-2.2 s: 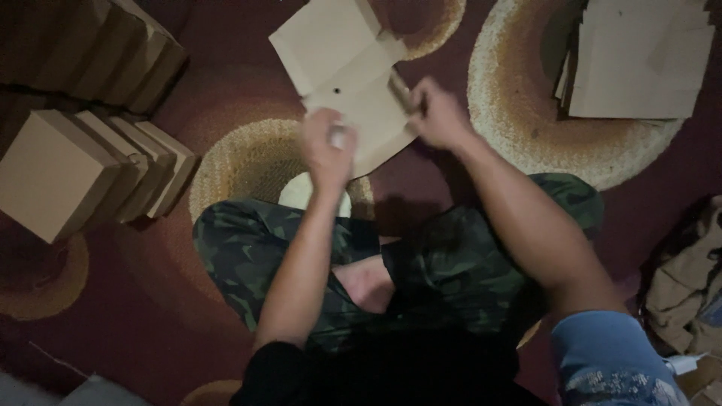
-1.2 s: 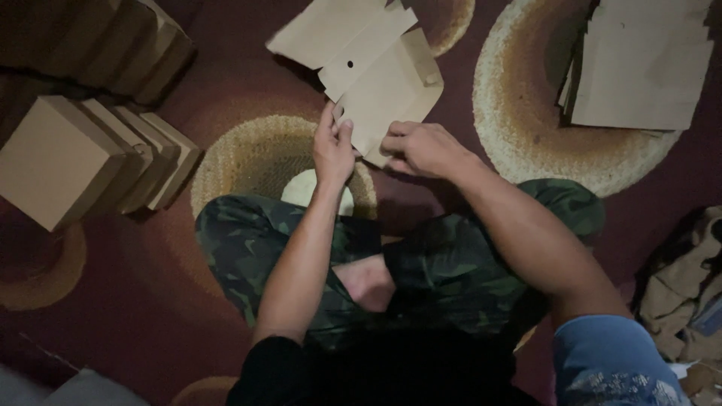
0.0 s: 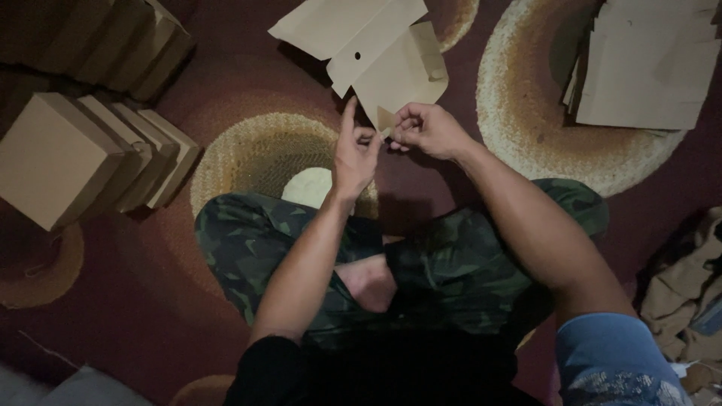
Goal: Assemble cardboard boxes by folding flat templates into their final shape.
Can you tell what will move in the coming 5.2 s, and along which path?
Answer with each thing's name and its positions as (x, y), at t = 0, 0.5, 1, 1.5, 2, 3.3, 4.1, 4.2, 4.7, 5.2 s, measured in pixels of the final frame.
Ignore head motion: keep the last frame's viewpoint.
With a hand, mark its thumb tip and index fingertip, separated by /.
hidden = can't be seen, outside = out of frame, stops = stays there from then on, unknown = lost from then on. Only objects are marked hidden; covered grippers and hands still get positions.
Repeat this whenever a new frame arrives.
brown cardboard box with hinged lid: (368, 54) (367, 56) (367, 59) (365, 64) (366, 83) (330, 115) stops
left hand: (376, 136)/(350, 98) (374, 136)/(347, 99) (377, 139)/(351, 101) (374, 140)/(349, 107) (366, 132)/(353, 107) (377, 128)/(374, 120) (386, 133)/(384, 127) stops
right hand: (397, 138)/(392, 126) (396, 137)/(391, 126) (395, 139)/(389, 122) (397, 164)/(372, 135) (405, 116)/(423, 87) (390, 131)/(392, 126) (391, 127)/(394, 125) (391, 129)/(394, 127) stops

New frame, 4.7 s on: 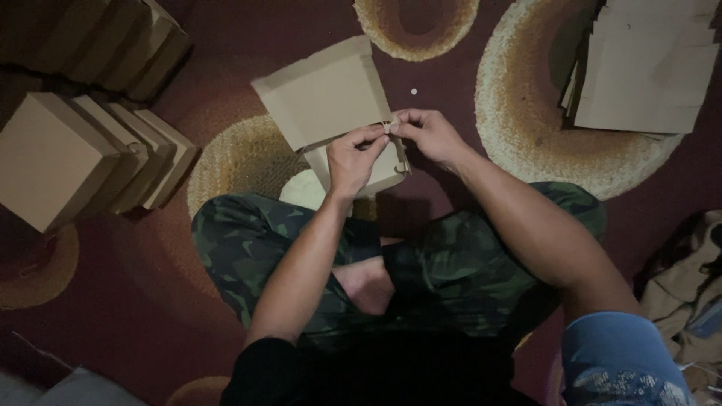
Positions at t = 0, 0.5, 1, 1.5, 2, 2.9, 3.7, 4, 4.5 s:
brown cardboard box with hinged lid: (333, 118) (333, 119) (335, 117) (335, 118) (341, 118) (395, 78) (418, 97) (419, 94) (409, 107)
left hand: (388, 138)/(384, 130) (382, 134)/(383, 129) (378, 140)/(376, 136) (376, 138)/(366, 141) (375, 145)/(363, 148) (345, 114)/(321, 103) (381, 137)/(373, 124) (386, 141)/(394, 138) (379, 141)/(370, 130)
right hand: (391, 131)/(394, 134) (392, 133)/(394, 133) (380, 145)/(384, 120) (385, 149)/(387, 125) (380, 154)/(379, 130) (438, 97)/(429, 96) (409, 119)/(405, 121) (421, 106)/(425, 104) (389, 125)/(404, 135)

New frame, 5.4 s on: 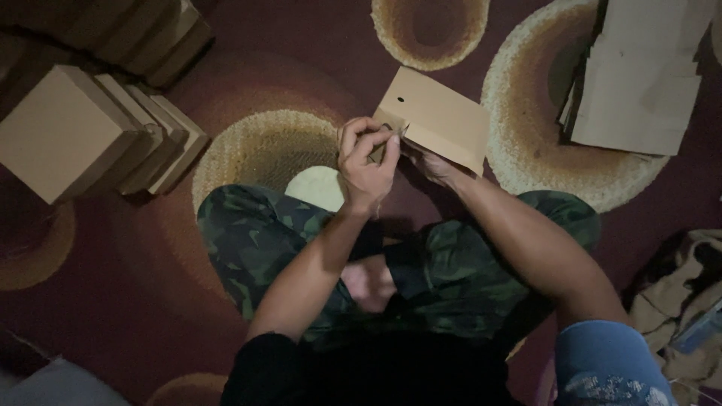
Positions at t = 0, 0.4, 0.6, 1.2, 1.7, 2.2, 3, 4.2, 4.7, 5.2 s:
brown cardboard box with hinged lid: (424, 116) (426, 117) (423, 119) (423, 118) (394, 117) (395, 106) (374, 112) (349, 111) stops
left hand: (393, 134)/(391, 135) (391, 134)/(388, 137) (393, 134)/(389, 137) (398, 135)/(398, 131) (340, 118)/(341, 97) (352, 115)/(345, 92) (400, 138)/(392, 126) (387, 130)/(382, 129) (391, 131)/(386, 134) (390, 130)/(387, 133)
right hand: (400, 137)/(392, 126) (403, 139)/(392, 126) (401, 145)/(389, 131) (405, 141)/(392, 127) (444, 108)/(455, 73) (452, 87)/(435, 69) (409, 118)/(420, 98) (400, 128)/(405, 126) stops

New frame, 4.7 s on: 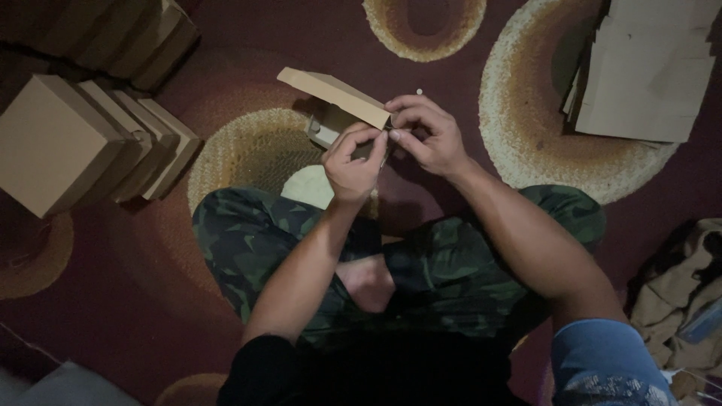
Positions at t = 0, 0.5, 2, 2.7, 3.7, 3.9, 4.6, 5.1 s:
brown cardboard box with hinged lid: (341, 108) (341, 108) (345, 106) (340, 103) (343, 108) (350, 105) (389, 107) (413, 100)
left hand: (384, 130)/(379, 133) (382, 129)/(379, 132) (393, 136)/(387, 128) (385, 131)/(388, 126) (383, 128)/(384, 128) (385, 133)/(390, 123) (340, 116)/(345, 103) (379, 126)/(392, 120)
right hand: (390, 132)/(395, 127) (391, 129)/(395, 126) (394, 126)/(402, 127) (392, 130)/(393, 129) (382, 143)/(385, 124) (396, 121)/(397, 106) (455, 83)/(468, 68) (396, 137)/(397, 118)

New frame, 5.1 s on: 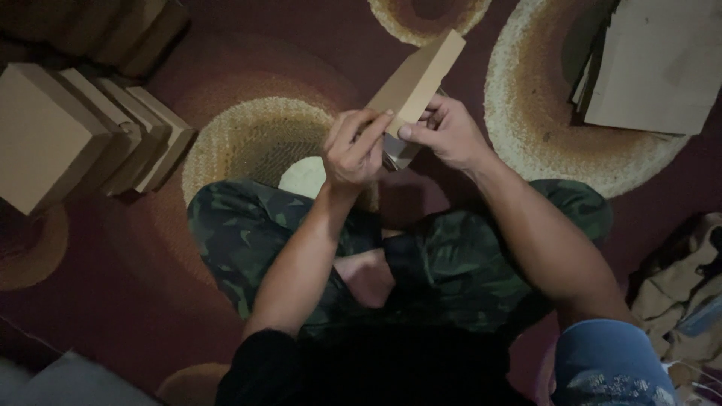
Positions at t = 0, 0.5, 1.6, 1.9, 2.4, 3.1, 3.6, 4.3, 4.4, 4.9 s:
brown cardboard box with hinged lid: (415, 92) (421, 85) (418, 82) (418, 83) (420, 83) (384, 77) (392, 70) stops
left hand: (379, 121)/(392, 114) (385, 124)/(387, 117) (386, 121)/(384, 119) (385, 122)/(382, 121) (391, 123)/(388, 118) (326, 101)/(317, 87) (361, 115)/(355, 92) (379, 125)/(379, 105) (378, 123)/(377, 104) (389, 124)/(382, 110)
right hand: (397, 131)/(398, 111) (404, 120)/(411, 113) (399, 123)/(399, 115) (395, 126)/(399, 119) (398, 126)/(397, 118) (437, 104)/(482, 73) (419, 105)/(432, 55) (402, 123)/(398, 95) stops

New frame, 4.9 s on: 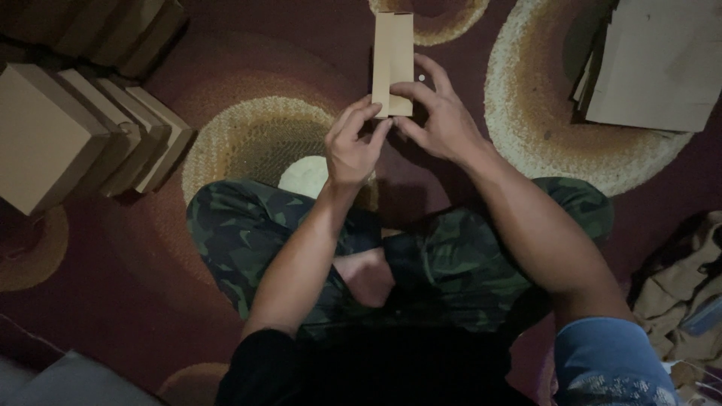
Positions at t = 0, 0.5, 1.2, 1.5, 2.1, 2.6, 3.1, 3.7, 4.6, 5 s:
brown cardboard box with hinged lid: (393, 64) (398, 63) (380, 69) (285, 45) outside outside stops
flat cardboard box template: (658, 61) (658, 61) (658, 61) (658, 61) (658, 61) (658, 61) (683, 17) (571, 29) (373, 56) (368, 33)
left hand: (386, 120)/(379, 105) (388, 121)/(384, 105) (376, 118)/(361, 110) (243, 140)/(186, 87) outside (223, 145)/(207, 134) (378, 167)/(378, 150) (382, 159)/(382, 136) (391, 171)/(389, 150) (391, 140)/(392, 143)
right hand: (397, 119)/(394, 90) (397, 114)/(403, 92) (394, 133)/(393, 73) (389, 113)/(398, 64) (391, 122)/(385, 96) (639, 95)/(669, 83) (596, 94)/(599, 86) (532, 81)/(533, 71) (430, 115)/(438, 108) (428, 104)/(429, 86)

